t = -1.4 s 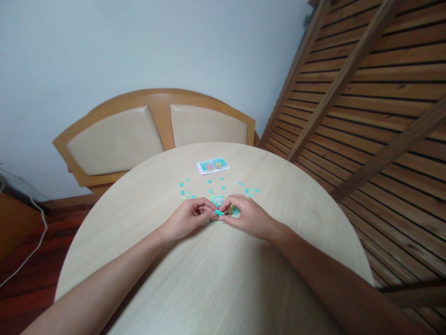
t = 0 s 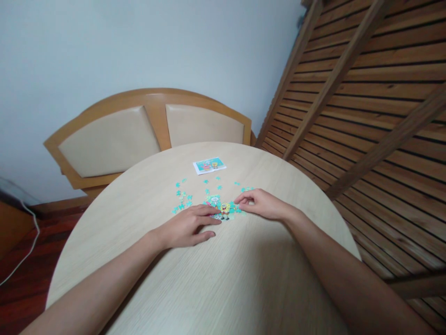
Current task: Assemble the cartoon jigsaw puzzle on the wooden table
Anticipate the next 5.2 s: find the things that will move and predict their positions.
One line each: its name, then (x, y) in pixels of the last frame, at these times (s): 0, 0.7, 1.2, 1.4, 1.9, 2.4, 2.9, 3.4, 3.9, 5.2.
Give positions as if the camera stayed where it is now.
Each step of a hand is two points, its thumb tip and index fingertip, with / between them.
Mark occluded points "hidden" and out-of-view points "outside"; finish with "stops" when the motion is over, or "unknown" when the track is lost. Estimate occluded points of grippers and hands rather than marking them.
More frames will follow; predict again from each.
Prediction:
right hand: (237, 207)/(234, 206) (241, 201)/(240, 202) (241, 205)/(240, 206) (241, 205)/(238, 205) (238, 204)/(234, 205) (239, 205)/(235, 207) (244, 213)/(237, 206) (243, 217)/(243, 217) (241, 218)/(243, 217) (239, 218)/(239, 215)

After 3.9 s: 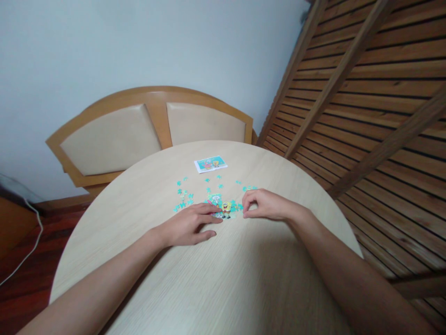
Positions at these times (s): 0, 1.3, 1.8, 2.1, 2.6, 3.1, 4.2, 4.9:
left hand: (214, 236)/(223, 224) (215, 236)/(225, 224) (215, 236)/(224, 224) (215, 235)/(223, 224) (215, 236)/(223, 224) (215, 236)/(223, 224) (227, 238)/(235, 220) (248, 257)/(249, 226)

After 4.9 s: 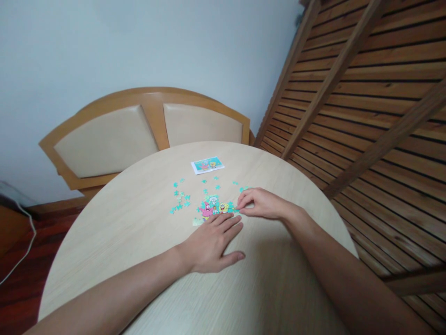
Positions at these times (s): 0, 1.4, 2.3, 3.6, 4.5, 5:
left hand: (244, 259)/(246, 227) (243, 260)/(244, 224) (241, 257)/(244, 223) (188, 199)/(189, 193) (176, 191)/(180, 181) (177, 195)/(176, 193)
right hand: (239, 212)/(237, 214) (239, 210)/(237, 214) (237, 210)/(235, 213) (251, 192)/(244, 186) (245, 192)/(241, 189) (246, 193)/(241, 189)

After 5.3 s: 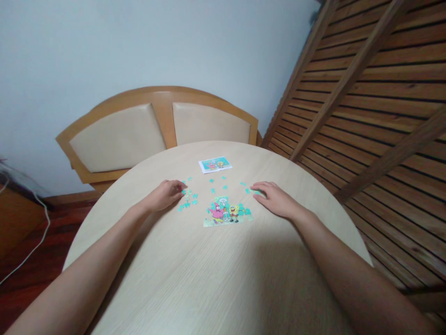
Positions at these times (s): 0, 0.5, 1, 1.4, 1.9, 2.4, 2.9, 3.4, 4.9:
turquoise jigsaw piece: (184, 192) (183, 193) (184, 193) (205, 205) (209, 213) stops
left hand: (183, 194)/(185, 190) (183, 195)/(183, 193) (183, 195)/(183, 193) (205, 204)/(207, 206) (211, 213)/(212, 216) (210, 214)/(214, 216) (211, 214)/(214, 216) (207, 208)/(208, 198) (188, 199)/(189, 198)
right hand: (254, 195)/(249, 190) (254, 195)/(249, 190) (252, 195)/(246, 188) (229, 220)/(218, 211) (227, 227)/(215, 218) (227, 226)/(215, 218) (226, 227)/(216, 219) (224, 228)/(216, 218) (225, 225)/(216, 211)

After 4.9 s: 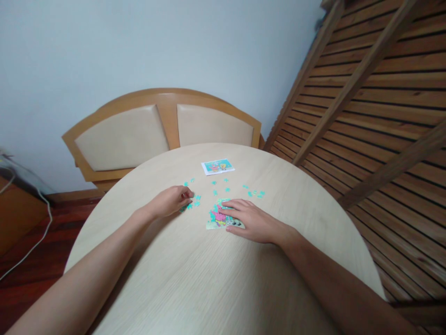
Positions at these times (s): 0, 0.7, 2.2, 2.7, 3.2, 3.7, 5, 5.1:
pale green jigsaw piece: (191, 199) (191, 198) (249, 218) (248, 220) (247, 220) (248, 221) stops
left hand: (191, 200)/(191, 200) (190, 201)/(192, 199) (233, 243)/(241, 228) (232, 243)/(241, 228) (233, 243)/(241, 228) (232, 244)/(241, 228) (233, 241)/(244, 226) (225, 226)/(233, 218)
right hand: (227, 228)/(218, 213) (252, 202)/(245, 201) (249, 219)/(248, 220) (247, 220)/(246, 221) (247, 218)/(245, 219) (249, 220)/(248, 218) (247, 203)/(242, 192) (250, 202)/(243, 194)

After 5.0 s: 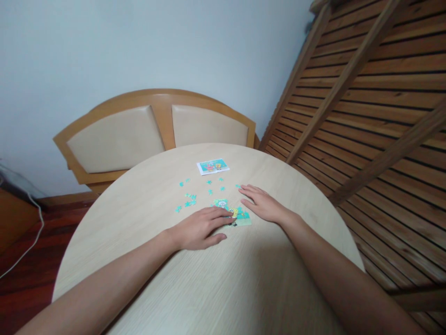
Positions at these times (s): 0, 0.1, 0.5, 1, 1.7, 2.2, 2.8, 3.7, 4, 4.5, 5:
teal jigsaw piece: hidden hidden hidden hidden hidden (198, 212) (202, 213) (205, 215) (208, 217) (208, 218) (204, 220)
left hand: (227, 238)/(237, 223) (219, 224)/(227, 216) (184, 193)/(187, 185) (198, 194)/(202, 189) (204, 207)/(204, 208) (197, 214)/(202, 211) (204, 214)/(206, 215) (206, 218)/(210, 217) (207, 218)/(210, 217) (206, 218)/(210, 217) (187, 198)/(191, 198)
right hand: (241, 201)/(237, 191) (243, 200)/(238, 192) (246, 199)/(240, 195) (246, 200)/(239, 195) (246, 200)/(239, 195) (246, 199)/(239, 195) (245, 200)/(239, 195) (225, 230)/(216, 213) (222, 229)/(213, 217) stops

